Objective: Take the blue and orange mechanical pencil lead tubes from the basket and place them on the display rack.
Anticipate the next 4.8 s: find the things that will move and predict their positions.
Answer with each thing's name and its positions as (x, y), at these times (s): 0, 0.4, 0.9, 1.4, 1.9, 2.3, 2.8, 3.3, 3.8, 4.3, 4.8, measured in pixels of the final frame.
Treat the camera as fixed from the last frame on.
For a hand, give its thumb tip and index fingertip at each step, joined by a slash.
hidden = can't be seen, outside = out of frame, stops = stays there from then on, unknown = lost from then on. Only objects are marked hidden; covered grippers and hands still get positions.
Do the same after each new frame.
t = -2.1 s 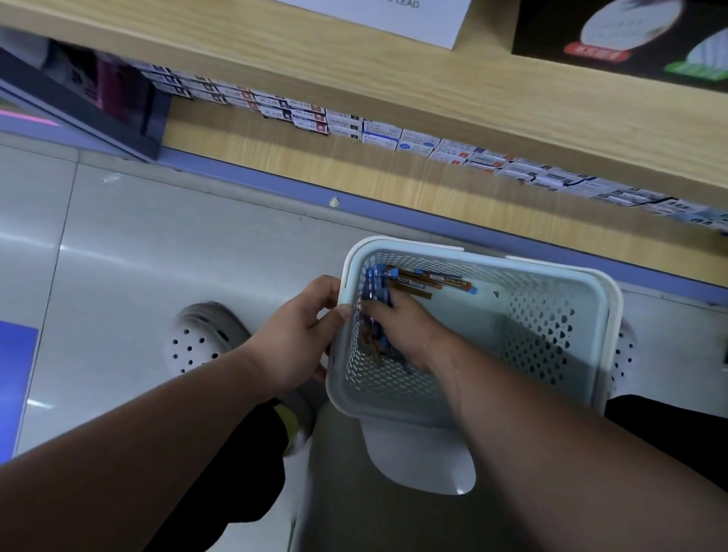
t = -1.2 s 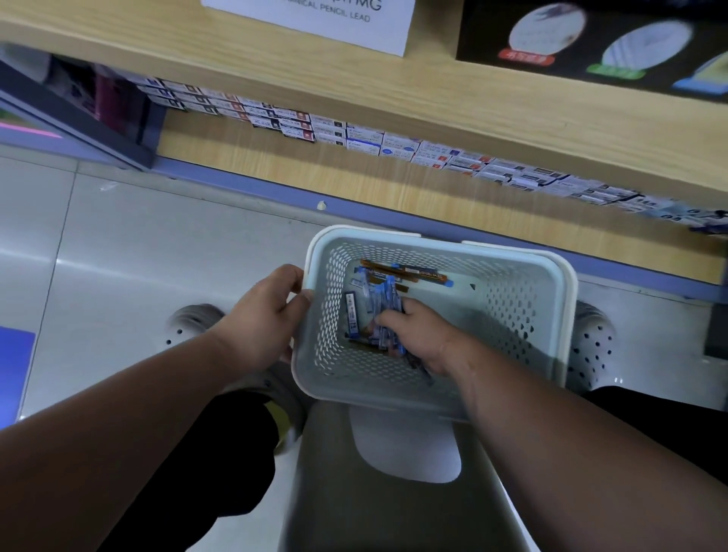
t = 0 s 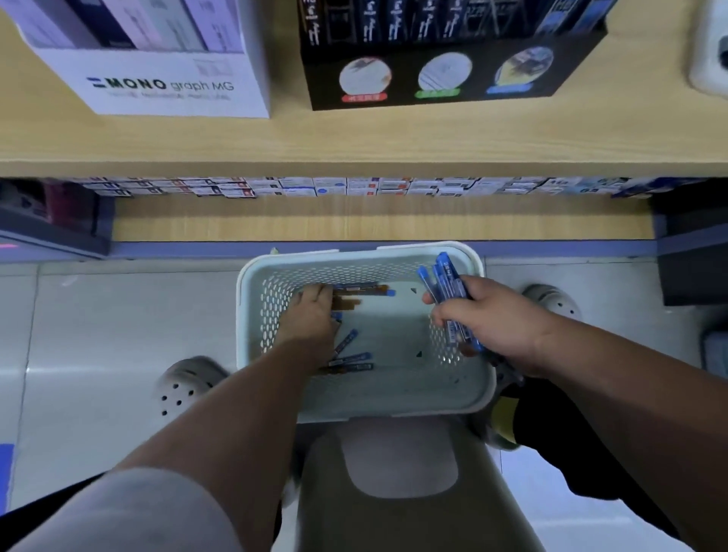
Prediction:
bunch of blue lead tubes: (453, 303) (449, 305) (446, 305) (456, 307) (477, 279) (698, 98) hidden outside outside outside outside
orange lead tube: hidden hidden hidden (361, 287) (388, 275) (484, 8) hidden outside outside outside outside
orange lead tube: hidden hidden hidden hidden (378, 298) (484, 157) hidden outside outside outside outside
blue lead tube: hidden hidden hidden hidden hidden hidden hidden hidden (289, 104) (382, 27) outside
left hand: (335, 321)/(328, 285) (337, 323)/(326, 300) (337, 321)/(332, 310) (356, 295)/(352, 306) (393, 286)/(389, 308) (520, 82)/(553, 136) unknown
right hand: (435, 309)/(421, 301) (431, 308)/(418, 302) (430, 306)/(417, 303) (438, 310)/(428, 305) (450, 284)/(442, 274) (587, 54)/outside unknown

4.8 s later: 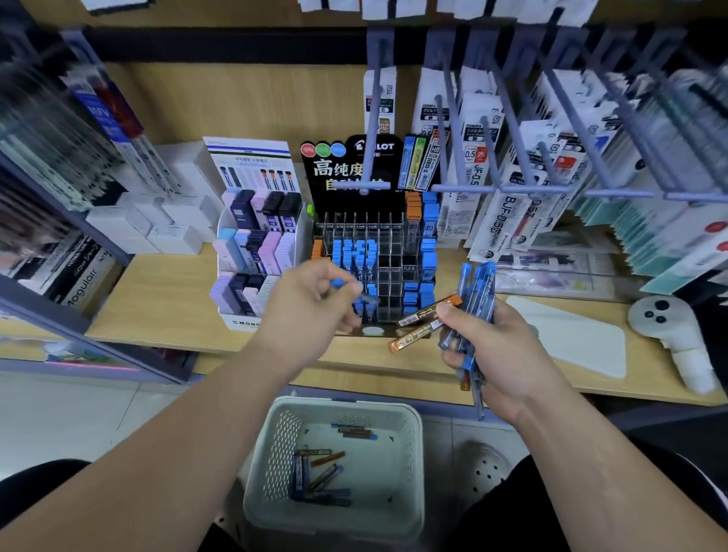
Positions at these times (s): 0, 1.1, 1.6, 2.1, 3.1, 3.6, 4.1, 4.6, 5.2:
bunch of blue lead tubes: (473, 322) (486, 322) (484, 323) (482, 321) (426, 331) (428, 329) (430, 328) (438, 323) (434, 321)
orange lead tube: (430, 311) (440, 313) (439, 314) (439, 309) (307, 279) (321, 250) (325, 255) stops
orange lead tube: (416, 335) (425, 338) (424, 338) (424, 333) (377, 354) (381, 351) (381, 348) (384, 334) (381, 322)
blue lead tube: (355, 293) (385, 239) (384, 246) stops
left hand: (354, 283)/(356, 283) (390, 223)/(382, 219) (391, 241)/(386, 238) (391, 230)/(384, 225) (294, 273)/(292, 268) (315, 235)/(316, 235) (324, 240)/(325, 240) (327, 235)/(323, 240) (360, 328)/(365, 331)
right hand: (436, 304)/(444, 309) (447, 306)/(457, 308) (445, 308)/(455, 310) (444, 306)/(454, 308) (390, 320)/(393, 316) (396, 321)/(399, 316) (396, 319)/(402, 315) (405, 306)/(410, 305) (406, 302)/(410, 300)

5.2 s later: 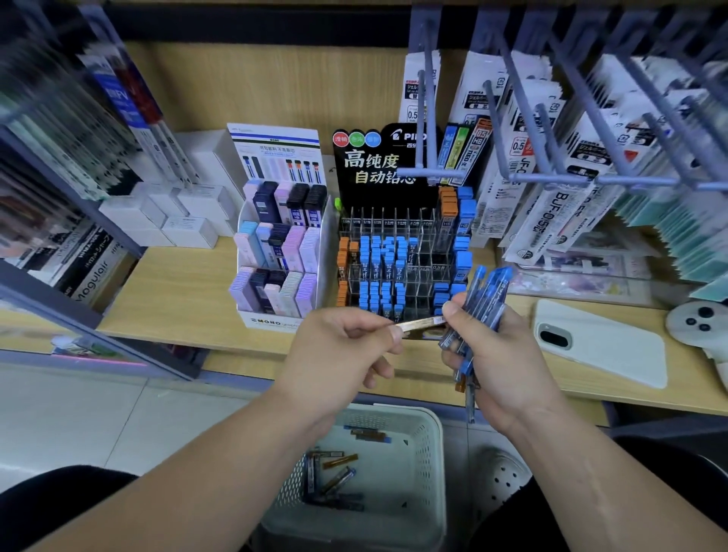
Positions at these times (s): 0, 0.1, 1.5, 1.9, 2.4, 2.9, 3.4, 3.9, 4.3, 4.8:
bunch of blue lead tubes: (474, 326) (473, 327) (471, 326) (471, 327) (469, 328) (469, 327) (472, 332) (465, 335) (509, 328) (512, 329)
orange lead tube: (417, 326) (410, 319) (350, 246) (354, 250) stops
blue lead tube: hidden hidden hidden hidden hidden (454, 307) (432, 334) (420, 338) (422, 249) (413, 240)
left hand: (395, 331)/(401, 335) (386, 318)/(394, 320) (345, 221)/(348, 225) (351, 239)/(349, 242) (339, 256)/(338, 242) (430, 334)/(421, 334) (409, 356)/(422, 318) (427, 326)/(443, 303) (418, 228)/(419, 225) (408, 233)/(409, 225)
right hand: (443, 304)/(448, 303) (438, 308)/(444, 307) (437, 310)/(440, 308) (436, 311)/(441, 310) (435, 312)/(438, 311) (434, 307)/(437, 309) (442, 306)/(443, 315) (431, 311)/(432, 317) (478, 298)/(479, 316) (477, 301)/(480, 314)

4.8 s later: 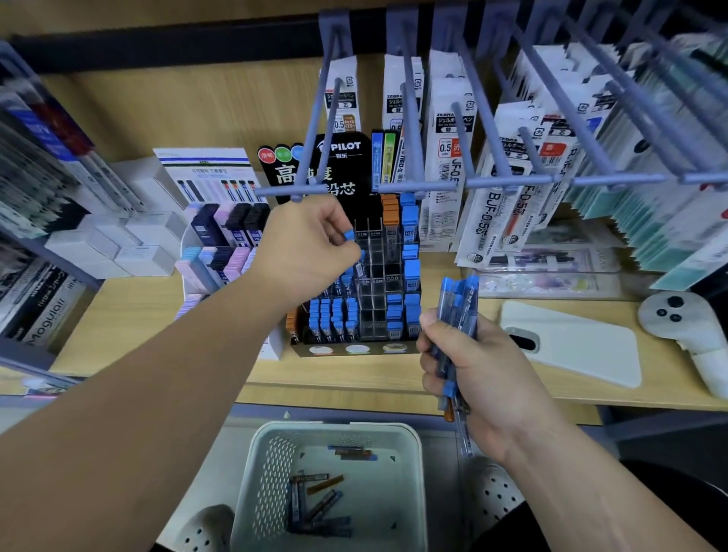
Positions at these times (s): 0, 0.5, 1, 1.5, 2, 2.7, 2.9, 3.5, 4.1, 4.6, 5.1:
bunch of blue lead tubes: (456, 340) (452, 343) (434, 345) (412, 361) (419, 357) (431, 351) (428, 351) (427, 352) (425, 352) (406, 381) (413, 377)
blue lead tube: hidden hidden hidden (390, 331) (367, 314) (362, 253) (363, 251) (363, 254) hidden hidden hidden
blue lead tube: hidden hidden hidden hidden hidden hidden hidden hidden hidden (385, 355) (356, 334)
left hand: (350, 245)/(349, 237) (358, 249)/(360, 251) (376, 237)/(370, 242) (380, 314)/(393, 296) (351, 290)/(350, 277) (363, 232)/(364, 229) (359, 232)/(361, 230) (365, 233)/(367, 231) (380, 242)/(381, 242) (374, 337)/(378, 317) (355, 316)/(348, 308)
right hand: (419, 314)/(422, 327) (414, 320)/(416, 327) (395, 334)/(396, 330) (372, 356)/(375, 361) (378, 348)/(376, 347) (392, 337)/(390, 338) (387, 338)/(387, 339) (387, 339)/(387, 340) (380, 346)/(385, 346) (362, 385)/(372, 388) (365, 365)/(364, 372)

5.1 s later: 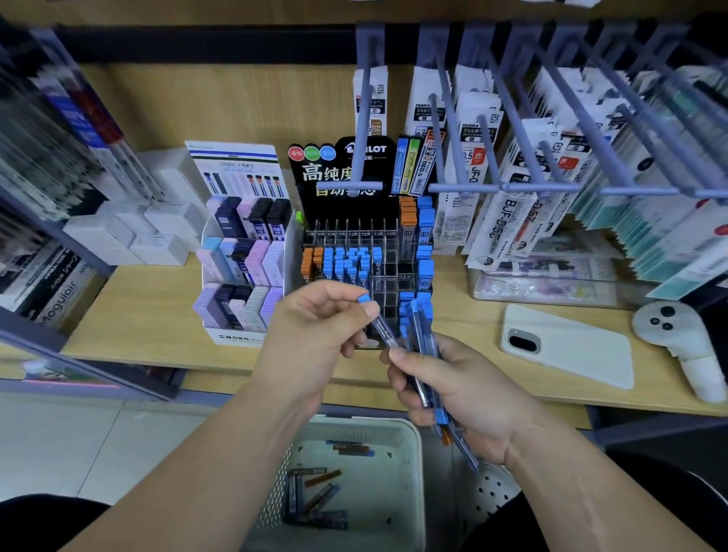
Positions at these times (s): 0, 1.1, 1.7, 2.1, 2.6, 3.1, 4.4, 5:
bunch of blue lead tubes: (428, 368) (439, 357) (437, 356) (434, 357) (434, 358) (434, 357) stops
blue lead tube: (380, 323) (380, 269) (382, 276) (385, 282) (385, 282) (388, 284) (382, 266) (378, 273)
left hand: (376, 309)/(370, 300) (379, 256)/(376, 258) (381, 274)/(363, 248) (375, 272)/(355, 251) (359, 276)/(348, 259) (398, 286)/(374, 276) (385, 252)/(375, 252) (393, 317)/(399, 321)
right hand: (383, 354)/(380, 362) (400, 339)/(395, 349) (399, 338)/(396, 346) (397, 341)/(396, 354) (396, 341)/(392, 350) (397, 341)/(394, 349) (397, 340)/(392, 346) (397, 332)/(388, 349)

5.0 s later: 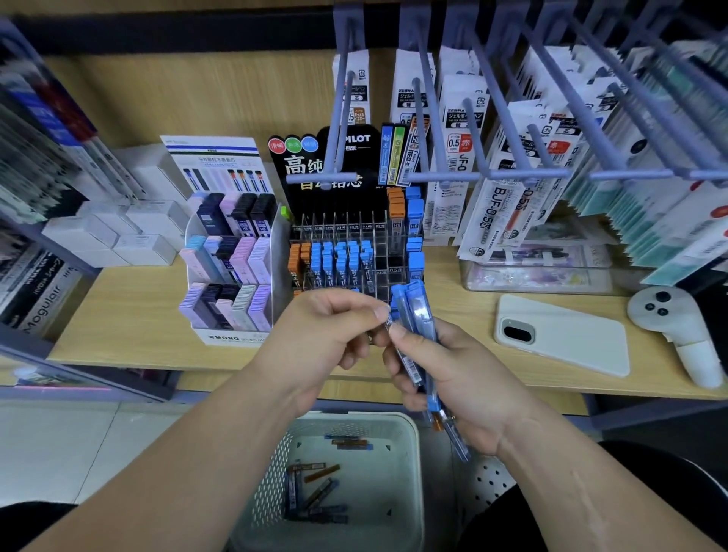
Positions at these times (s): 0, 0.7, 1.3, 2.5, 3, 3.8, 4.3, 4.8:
bunch of blue lead tubes: (421, 349) (436, 342) (433, 342) (427, 349) (442, 342) (440, 343) (440, 343) (431, 344)
blue lead tube: (404, 353) (363, 262) (369, 260) hidden hidden hidden hidden hidden
blue lead tube: hidden hidden hidden (378, 298) (361, 254) (364, 263) stops
left hand: (383, 312)/(389, 316) (356, 239)/(357, 238) (371, 255)/(368, 257) (360, 278)/(362, 270) (356, 232)/(361, 227) (367, 257)/(359, 247) (367, 269)/(359, 257) (387, 260)/(383, 257)
right hand: (387, 328)/(378, 345) (404, 318)/(393, 332) (402, 318)/(393, 335) (393, 320)/(381, 344) (409, 312)/(398, 333) (407, 311)/(394, 331) (408, 311)/(394, 331) (395, 321)/(385, 341)

